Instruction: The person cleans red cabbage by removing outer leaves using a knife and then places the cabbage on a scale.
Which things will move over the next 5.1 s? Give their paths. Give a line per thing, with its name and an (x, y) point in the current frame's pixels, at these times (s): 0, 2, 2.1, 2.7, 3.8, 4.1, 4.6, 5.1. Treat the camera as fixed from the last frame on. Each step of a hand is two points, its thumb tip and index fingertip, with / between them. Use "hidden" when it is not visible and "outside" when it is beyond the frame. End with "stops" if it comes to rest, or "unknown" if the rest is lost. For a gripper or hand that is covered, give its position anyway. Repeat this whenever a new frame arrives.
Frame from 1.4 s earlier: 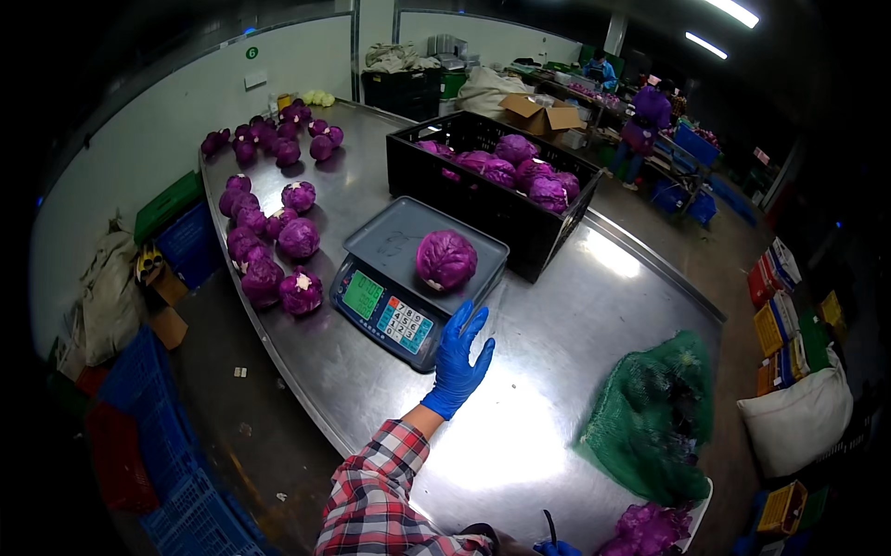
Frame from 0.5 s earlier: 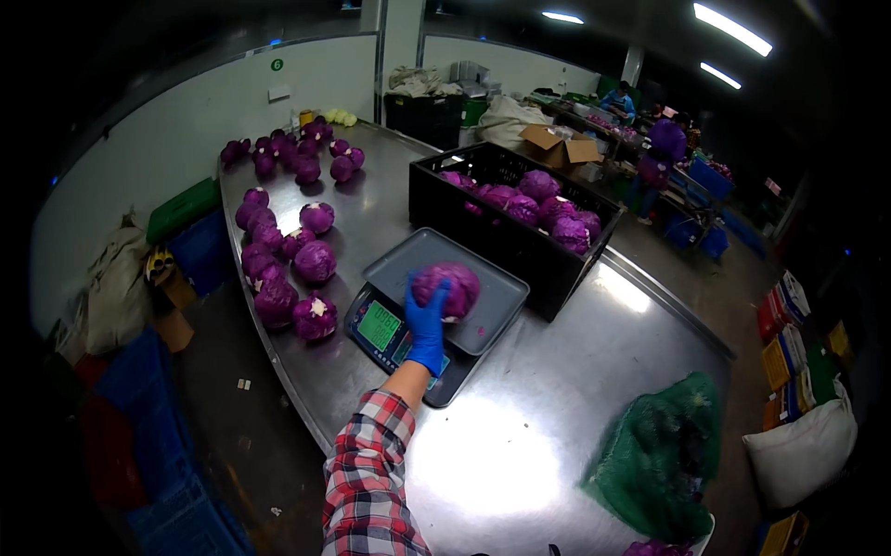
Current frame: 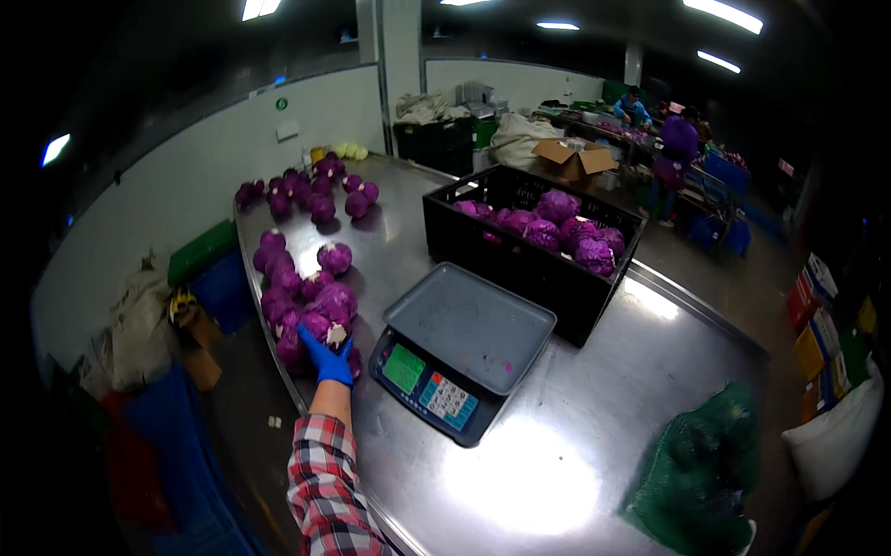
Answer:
trimmed red cabbage: (324, 328) hidden hidden (367, 347) stops
small red cabbage: hidden (643, 484) (643, 495) outside outside outside outside outside
left hand: (297, 323)/(313, 325) (668, 457)/(664, 458) (668, 466)/(664, 468) outside outside outside outside outside

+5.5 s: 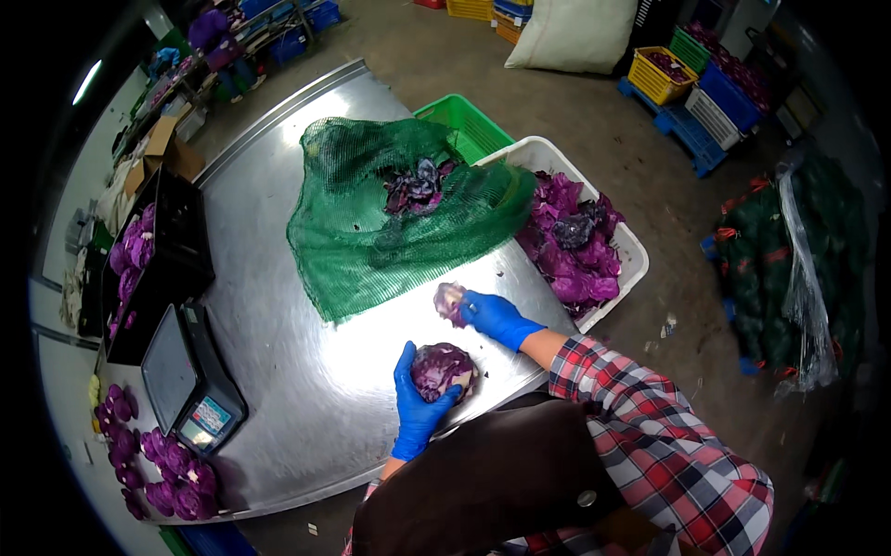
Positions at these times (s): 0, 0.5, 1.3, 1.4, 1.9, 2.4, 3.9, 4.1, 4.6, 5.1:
small red cabbage: (443, 374) (426, 377) (428, 385) (425, 386) (425, 389) (420, 394) (423, 371) (426, 365) (435, 367) (430, 382)
knife with wooden handle: (434, 335) (438, 338) (435, 331) (435, 330) (434, 326) (425, 373) (442, 318) (458, 301) (450, 316) (457, 334)
pile of peeled purple leaves: hidden hidden hidden hidden hidden hidden (405, 326) (446, 321) (453, 341) (453, 341)
left hand: (455, 383)/(404, 344) (433, 379)/(391, 351) (446, 392)/(393, 371) (444, 390)/(392, 371) (437, 395)/(390, 372) (435, 396)/(391, 364) (437, 384)/(392, 347) (440, 382)/(390, 342) (442, 391)/(414, 343) (432, 411)/(404, 359)
right hand: (457, 309)/(461, 299) (444, 342)/(436, 329) (440, 359)/(434, 335) (437, 370)/(428, 336) (440, 343)/(442, 336) (435, 386)/(419, 356) (453, 334)/(457, 319) (456, 326)/(464, 291) (449, 334)/(446, 317) (443, 350)/(441, 334)

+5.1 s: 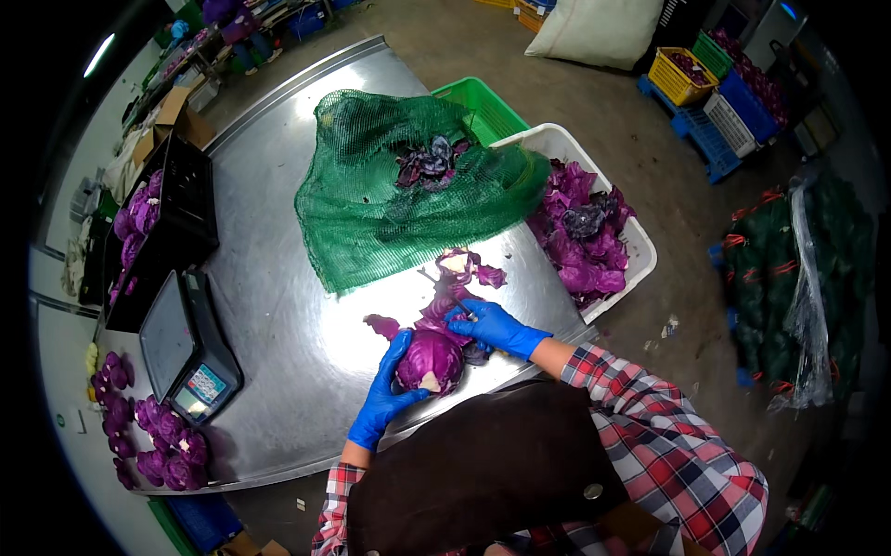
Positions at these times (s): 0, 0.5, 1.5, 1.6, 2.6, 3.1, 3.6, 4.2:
small red cabbage: (430, 361) (405, 373) (410, 344) (411, 342) (421, 335) (431, 335) (417, 347) (420, 366)
knife with wooden handle: (461, 316) (449, 317) (421, 321) (422, 321) (439, 318) (454, 279) (430, 300) hidden
left hand: (430, 391)/(406, 336) (410, 374)/(379, 346) (439, 357)/(375, 321) (442, 356)/(377, 318) (457, 342)/(392, 303) (459, 354)/(400, 311) (431, 349)/(389, 325) (430, 383)/(400, 349)
right hand: (445, 330)/(445, 314) (430, 365)/(425, 318) (424, 343)/(413, 308) (424, 341)/(411, 305) (444, 330)/(439, 295) (454, 305)/(462, 280) (429, 330)/(432, 312) (434, 356)/(418, 320)

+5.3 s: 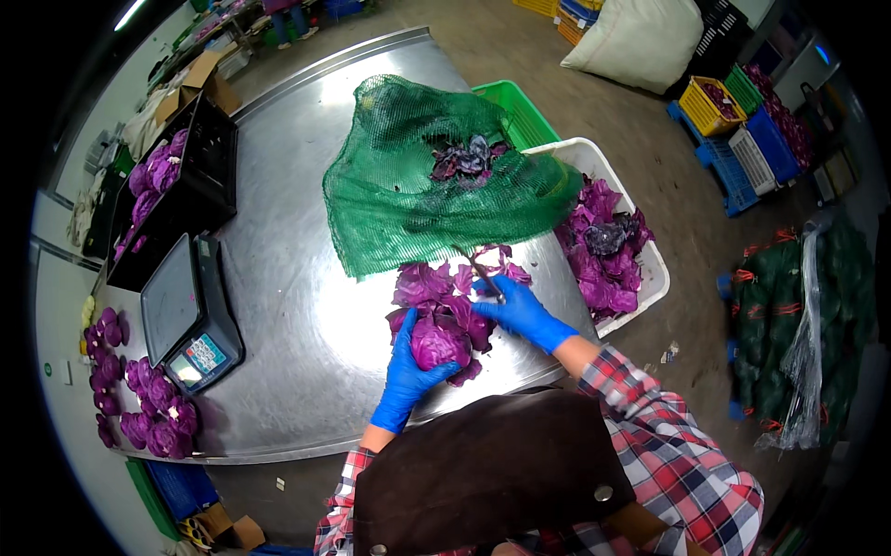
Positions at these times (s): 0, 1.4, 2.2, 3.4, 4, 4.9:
small red cabbage: (439, 345) (417, 352) (391, 354) (165, 238) (117, 236) hidden
knife with wooden handle: (483, 275) (444, 336) (498, 269) (441, 305) (441, 330) (442, 368)
pile of peeled purple leaves: (441, 299) (441, 299) (518, 285) (543, 258) (543, 258) (514, 278)
left hand: (460, 364)/(414, 306) (425, 354)/(384, 326) (360, 361)/(391, 336) (147, 259)/(164, 230) (130, 234)/(148, 213) (461, 281)/(438, 251)
right hand: (472, 306)/(475, 281) (437, 362)/(436, 317) (494, 287)/(500, 260) (463, 335)/(466, 345) (478, 340)/(481, 351) (446, 377)/(446, 377)

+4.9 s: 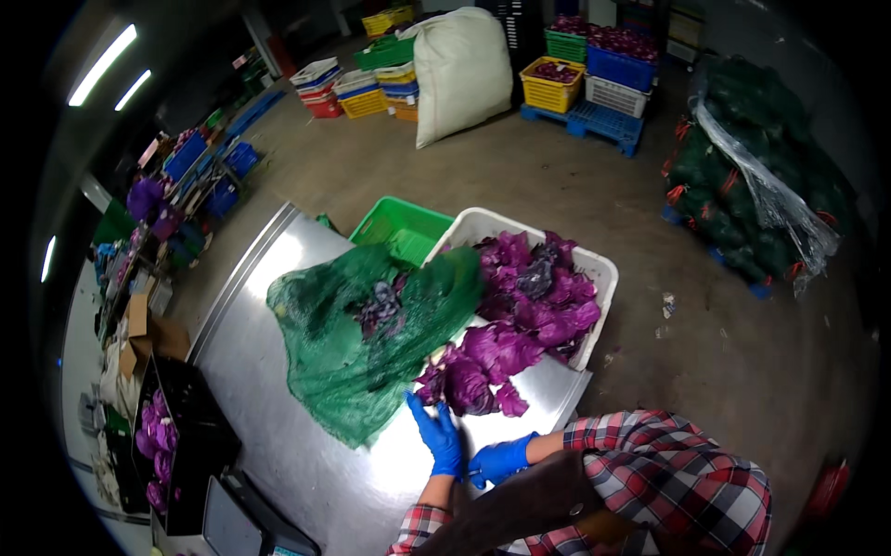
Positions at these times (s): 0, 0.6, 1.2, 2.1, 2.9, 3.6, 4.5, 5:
dark leafy red cabbage: hidden (305, 317) (345, 330) (469, 461) (461, 468) (466, 474) stops
knife with wooden handle: (471, 473) (497, 378) (503, 364) hidden hidden (527, 132) (729, 192) (537, 285)
green mesh sack: (365, 334) (362, 350) (360, 330) (360, 330) (389, 255) (465, 131) (616, 136) (480, 251)
pile of peeled purple leaves: (480, 368) (532, 301) (532, 301) (532, 301) hidden hidden hidden hidden
left hand: (437, 403)/(405, 392) (325, 345)/(324, 357) (338, 302)/(331, 305) (490, 470)/(470, 458) (456, 468)/(454, 474) (460, 404)/(406, 370) (429, 229)/(441, 215) (471, 278)/(465, 258)
right hand: (478, 478)/(479, 477) (510, 378)/(515, 383) (510, 370)/(513, 376) (452, 378)/(439, 369) (445, 256)/(447, 253) (484, 59)/(469, 55) (714, 137)/(700, 133) (517, 237)/(502, 248)

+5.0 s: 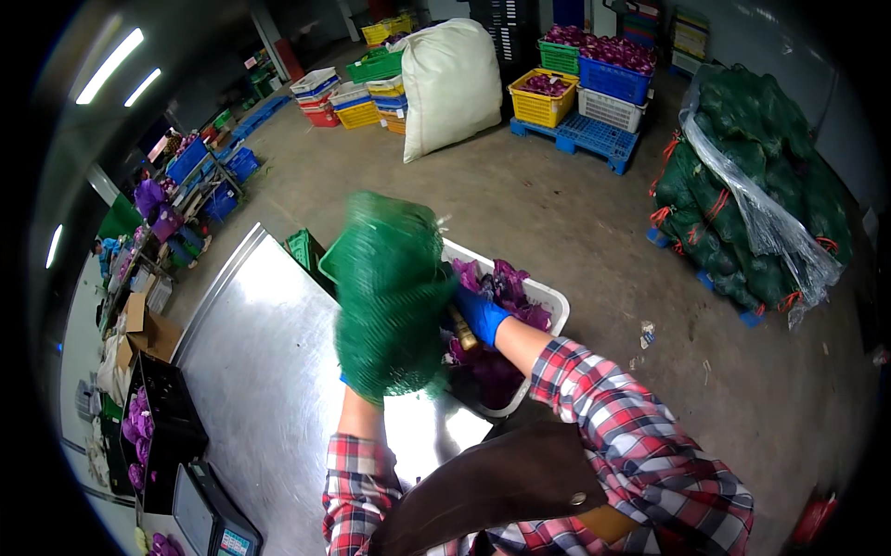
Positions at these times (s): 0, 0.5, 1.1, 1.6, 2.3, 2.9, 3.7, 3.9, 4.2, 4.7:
dark leafy red cabbage: (373, 496) (373, 496) (373, 496) (373, 496) (373, 496) (373, 496) (358, 447) (363, 439) (363, 467) (379, 499)
knife with wooden handle: (461, 327) hidden hidden hidden hidden hidden (413, 437) (382, 398) (393, 420) (413, 457)
green mesh sack: (390, 295) (390, 365) (450, 351) (460, 474) (482, 479) hidden hidden hidden hidden hidden
dark outer cabbage leaf: hidden hidden (353, 464) (353, 464) (353, 464) (353, 464) (353, 427) (370, 416) (356, 443) (365, 367)
left hand: (383, 319)/(382, 299) (360, 346)/(365, 334) (426, 439)/(430, 427) (468, 542)/(477, 537) outside outside/(366, 551) (363, 450)/(333, 439) (362, 446)/(334, 424) (363, 472)/(336, 457) (368, 509)/(367, 499)
right hand: (441, 277)/(429, 287) (408, 397)/(381, 334) (462, 349)/(451, 323) (542, 472)/(507, 479) (465, 456)/(459, 443) (459, 491)/(451, 486) (364, 429)/(358, 406) (367, 411)/(372, 410) (360, 434)/(366, 426) (408, 471)/(403, 462)

